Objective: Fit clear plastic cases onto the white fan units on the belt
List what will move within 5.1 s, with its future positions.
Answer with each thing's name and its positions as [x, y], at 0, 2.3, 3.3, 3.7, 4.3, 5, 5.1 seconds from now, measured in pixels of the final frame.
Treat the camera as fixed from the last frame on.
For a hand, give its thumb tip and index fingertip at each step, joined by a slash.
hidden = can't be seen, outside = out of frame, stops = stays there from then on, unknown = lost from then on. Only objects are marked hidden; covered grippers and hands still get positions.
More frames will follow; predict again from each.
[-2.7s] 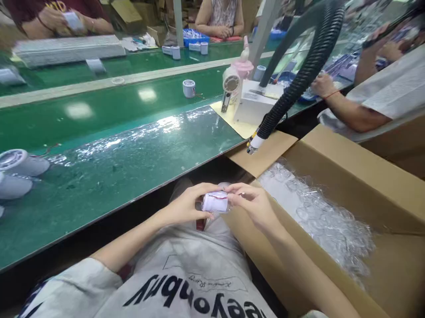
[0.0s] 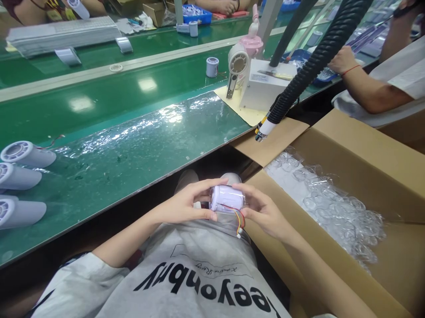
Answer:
white fan unit: [226, 199] [214, 64] stops
clear plastic case: [230, 200] [214, 66] stops
white fan unit: [21, 213] [118, 163] [215, 182] [222, 184] [223, 192] [225, 196] [225, 196]
clear plastic case: hidden [267, 176] [231, 184] [232, 185] [233, 194] stops
left hand: [220, 221]/[230, 181] [127, 157]/[141, 159] [222, 203]/[224, 176] [223, 200]/[229, 173] [221, 212]/[231, 174] [220, 217]/[232, 177] [220, 216]/[232, 178]
right hand: [237, 213]/[230, 187] [267, 172]/[253, 169] [231, 185]/[234, 196] [236, 189]/[237, 188] [234, 204]/[231, 183] [239, 193]/[234, 186] [240, 190]/[233, 186]

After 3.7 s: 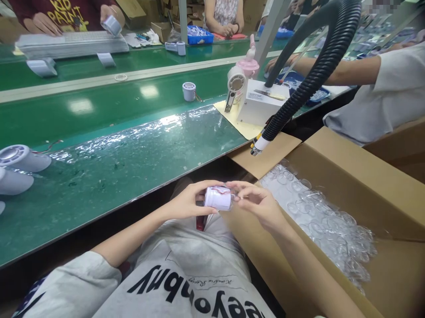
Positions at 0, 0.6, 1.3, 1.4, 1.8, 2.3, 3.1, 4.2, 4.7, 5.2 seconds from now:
white fan unit: [218, 199] [219, 207] [221, 211] [221, 211] [221, 212] [222, 210] [222, 216] [167, 91] [178, 93] [178, 93]
clear plastic case: [228, 200] [229, 208] [228, 211] [228, 211] [229, 212] [229, 210] [225, 217] [168, 94] [178, 95] [178, 95]
white fan unit: [25, 159] [25, 159] [25, 159] [25, 159] [25, 159] [25, 159] [25, 159] [25, 159] [25, 159] [136, 161]
left hand: [219, 214]/[225, 186] [216, 226]/[227, 187] [215, 231]/[228, 191] [215, 230]/[228, 192] [214, 232]/[228, 193] [218, 227]/[226, 194] [215, 234]/[224, 194] [179, 96]/[168, 87] [78, 127]/[68, 125] [127, 144]/[136, 153]
right hand: [232, 203]/[233, 202] [229, 219]/[227, 197] [234, 207]/[229, 199] [235, 204]/[228, 200] [237, 195]/[226, 213] [237, 192]/[220, 222] [229, 231]/[224, 206] [297, 192]/[298, 190] unknown

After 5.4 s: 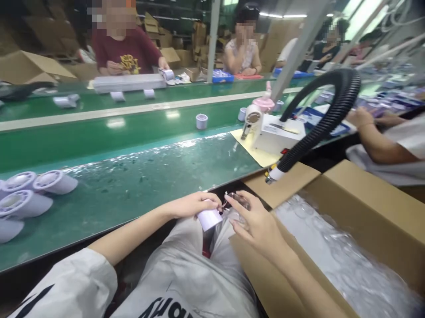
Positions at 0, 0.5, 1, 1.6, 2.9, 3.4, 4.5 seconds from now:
white fan unit: [209, 216] [229, 221] [234, 225] [235, 234] [236, 241] [234, 237] [244, 241]
clear plastic case: [238, 208] [246, 227] [245, 229] [246, 239] [246, 246] [243, 241] [250, 244]
left hand: [218, 204]/[219, 210] [235, 245]/[242, 212] [233, 241]/[238, 207] [231, 259]/[245, 216] [229, 266]/[245, 224] [231, 255]/[238, 219] [247, 245]/[248, 232]
right hand: [236, 219]/[226, 201] [247, 218]/[246, 231] [242, 244]/[242, 223] [246, 254]/[245, 226] [250, 220]/[237, 248] [242, 264]/[244, 230] [251, 258]/[248, 232]

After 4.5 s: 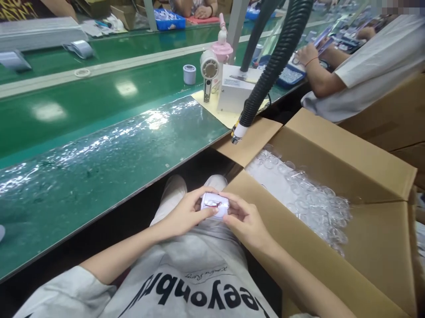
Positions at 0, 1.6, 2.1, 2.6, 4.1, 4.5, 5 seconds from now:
white fan unit: [214, 206] [134, 87] [165, 79] stops
clear plastic case: [218, 207] [135, 91] [165, 81] stops
white fan unit: outside outside outside [124, 190] [208, 195] [214, 179] [229, 153]
clear plastic case: hidden hidden hidden [222, 191] [215, 195] [223, 181] [237, 156]
left hand: [218, 208]/[219, 196] [149, 82]/[141, 82] outside [97, 180]/[114, 183] [208, 212]/[213, 181] [214, 189]/[215, 166] [237, 148]/[235, 146]
right hand: [222, 218]/[219, 196] [292, 199]/[296, 198] unknown

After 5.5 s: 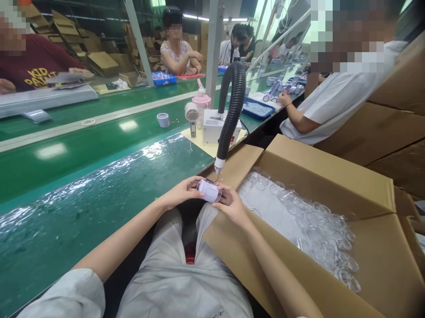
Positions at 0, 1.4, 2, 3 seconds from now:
white fan unit: [209, 191] [198, 245] stops
clear plastic case: [216, 193] [213, 243] [213, 246] [210, 244]
left hand: [208, 195]/[209, 181] [191, 277]/[201, 225] [190, 282]/[202, 229] [190, 270]/[198, 224]
right hand: [213, 205]/[218, 190] [206, 255]/[206, 232] [210, 234]/[208, 245] [206, 265]/[199, 239]

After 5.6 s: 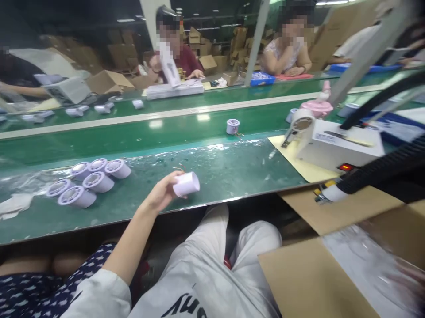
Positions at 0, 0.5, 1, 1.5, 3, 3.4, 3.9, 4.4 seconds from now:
white fan unit: [187, 185] [274, 255] [286, 257] [291, 258] [293, 272] stops
clear plastic case: hidden [285, 243] [293, 262] [290, 261] [290, 273] [289, 272] [288, 270] [282, 271]
left hand: [181, 179]/[186, 179] [276, 249]/[273, 254] [273, 279]/[286, 241] [274, 272]/[285, 235] [266, 291]/[293, 249] [271, 285]/[290, 249] [273, 280]/[285, 241] [273, 282]/[281, 245]

